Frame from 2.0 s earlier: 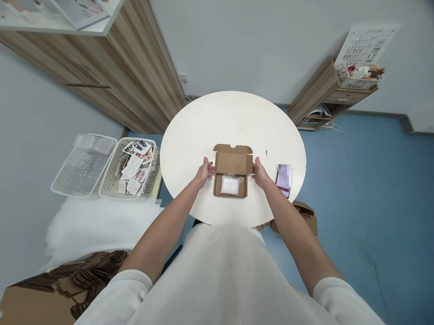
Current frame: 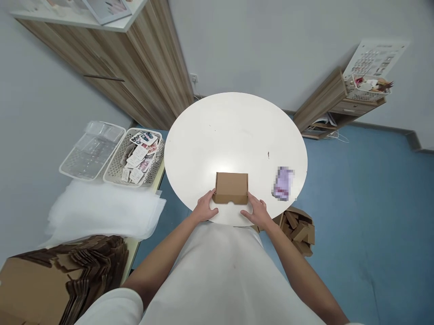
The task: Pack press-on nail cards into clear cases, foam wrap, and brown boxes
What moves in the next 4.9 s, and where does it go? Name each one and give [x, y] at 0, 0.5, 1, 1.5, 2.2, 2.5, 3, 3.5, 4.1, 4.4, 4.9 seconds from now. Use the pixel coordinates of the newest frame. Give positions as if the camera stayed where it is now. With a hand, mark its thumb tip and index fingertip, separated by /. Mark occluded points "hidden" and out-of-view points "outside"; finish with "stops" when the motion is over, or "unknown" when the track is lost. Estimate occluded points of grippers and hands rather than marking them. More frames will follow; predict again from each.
small brown cardboard box: [231, 189] [233, 186] [231, 187] [232, 187] [230, 185] [229, 190] [223, 195] [222, 195] [225, 206] [257, 219] [352, 282]
left hand: [215, 209]/[216, 189] [217, 188]/[217, 178] [215, 187]/[217, 176] [215, 187]/[216, 179] [214, 181]/[213, 179] [214, 193]/[214, 183] [214, 203]/[206, 186] [213, 200]/[210, 186] [215, 197]/[215, 190] [250, 209]/[247, 201] [344, 282]/[333, 257]
right hand: [243, 211]/[247, 193] [252, 187]/[250, 179] [250, 184]/[248, 180] [250, 185]/[247, 181] [249, 184]/[246, 182] [247, 195]/[245, 187] [234, 204]/[241, 194] [231, 205]/[239, 196] [239, 212]/[244, 204] [272, 229]/[278, 221] [352, 296]/[364, 301]

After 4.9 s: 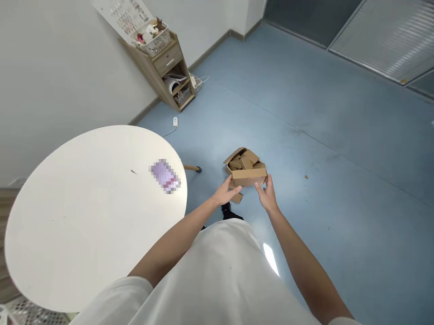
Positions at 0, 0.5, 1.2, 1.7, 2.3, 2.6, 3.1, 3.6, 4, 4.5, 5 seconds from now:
white card of pink press-on nails: hidden hidden hidden hidden outside outside outside outside outside outside [58, 310]
left hand: [240, 188]/[233, 175] [204, 209]/[200, 197] [103, 307]/[107, 291] outside outside outside outside outside outside outside [55, 310]/[75, 299]

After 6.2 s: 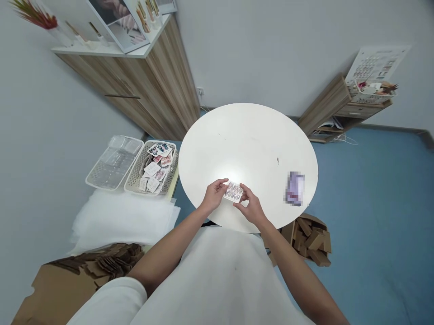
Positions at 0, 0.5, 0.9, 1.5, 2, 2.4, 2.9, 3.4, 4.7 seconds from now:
white card of pink press-on nails: [233, 192] [222, 188] [217, 185] [207, 181] [194, 182] [193, 180] [191, 171] stops
left hand: [228, 186]/[229, 181] [217, 194]/[220, 175] [208, 194]/[211, 177] [202, 187]/[201, 173] [190, 190]/[190, 176] [190, 191]/[187, 179] [187, 183]/[185, 172] [186, 182]/[185, 171] [186, 218]/[173, 211]
right hand: [235, 203]/[240, 184] [221, 199]/[231, 182] [220, 194]/[228, 180] [211, 189]/[214, 174] [196, 190]/[200, 177] [195, 189]/[202, 180] [193, 180]/[199, 174] [192, 179]/[198, 173] [202, 215]/[201, 208]

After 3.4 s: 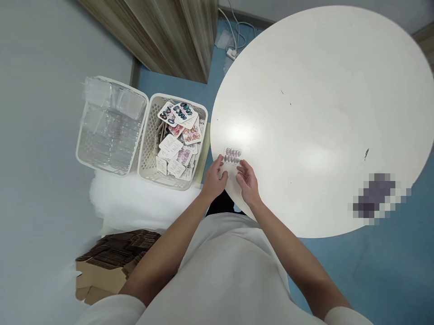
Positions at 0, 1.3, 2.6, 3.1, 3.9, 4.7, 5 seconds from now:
white foam wrap sheet: [142, 203] [142, 203] [137, 208] [138, 203] [139, 208] [134, 222] [144, 241]
left hand: [225, 172]/[222, 154] [234, 229]/[212, 211] [161, 202]/[163, 196] [162, 199]/[168, 196] [156, 210]/[159, 212] [155, 220]/[148, 212] [159, 238]/[147, 224]
right hand: [239, 175]/[243, 161] [258, 231]/[252, 216] [171, 207]/[166, 197] [172, 210]/[162, 202] [160, 203]/[161, 190] [166, 210]/[154, 208] [162, 233]/[150, 228]

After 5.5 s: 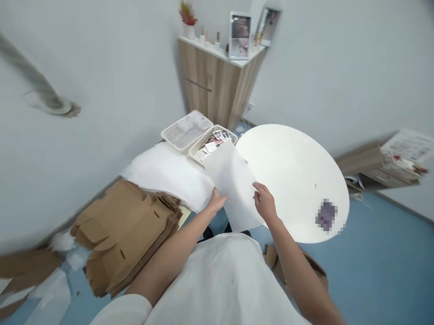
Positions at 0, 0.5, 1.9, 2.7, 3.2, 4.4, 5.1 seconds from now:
white card of pink press-on nails: [244, 163] [244, 163] [244, 163] [244, 163] [254, 175] [281, 202] [281, 202]
white foam wrap sheet: [234, 185] [277, 201] [275, 193] [281, 196] stops
left hand: [228, 195]/[219, 187] [263, 192]/[258, 182] [268, 198]/[262, 186] [239, 167]/[238, 159] [248, 175]/[249, 172] [271, 211]/[274, 207] [276, 205]/[274, 198]
right hand: [258, 193]/[252, 185] [295, 214]/[296, 207] [284, 210]/[284, 199] [246, 171]/[250, 166] [256, 181]/[259, 176] [280, 224]/[278, 215] [284, 210]/[284, 205]

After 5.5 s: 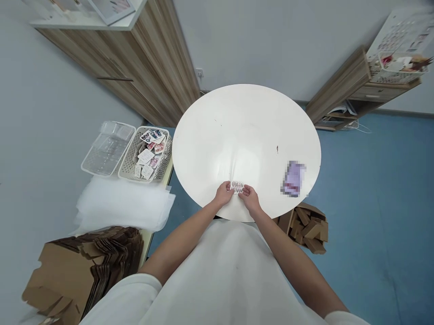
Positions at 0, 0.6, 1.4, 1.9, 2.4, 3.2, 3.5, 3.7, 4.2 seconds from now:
white card of pink press-on nails: [237, 188] [239, 188] [189, 190] [160, 191] [170, 178] [167, 180] [168, 184] [183, 190] [220, 192]
white foam wrap sheet: [239, 181] [235, 180] [149, 189] [96, 203] [141, 202] [135, 201] [124, 205] stops
left hand: [233, 191]/[231, 183] [229, 195]/[223, 181] [120, 194]/[121, 190] [91, 221]/[65, 225] [149, 221]/[134, 218] [142, 205]/[125, 202] [164, 195]/[156, 180] [181, 199]/[177, 181] [212, 198]/[216, 185]
right hand: [239, 194]/[244, 186] [244, 187]/[245, 189] [193, 188]/[198, 187] [161, 187]/[168, 185] [171, 175]/[178, 174] [169, 176]/[176, 176] [170, 181]/[177, 176] [186, 187]/[194, 182] [222, 202]/[228, 187]

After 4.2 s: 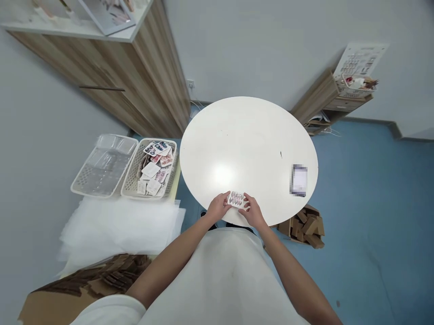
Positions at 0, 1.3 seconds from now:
white card of pink press-on nails: [237, 200] [232, 189]
right hand: [240, 209]/[243, 194] [234, 207]/[233, 196]

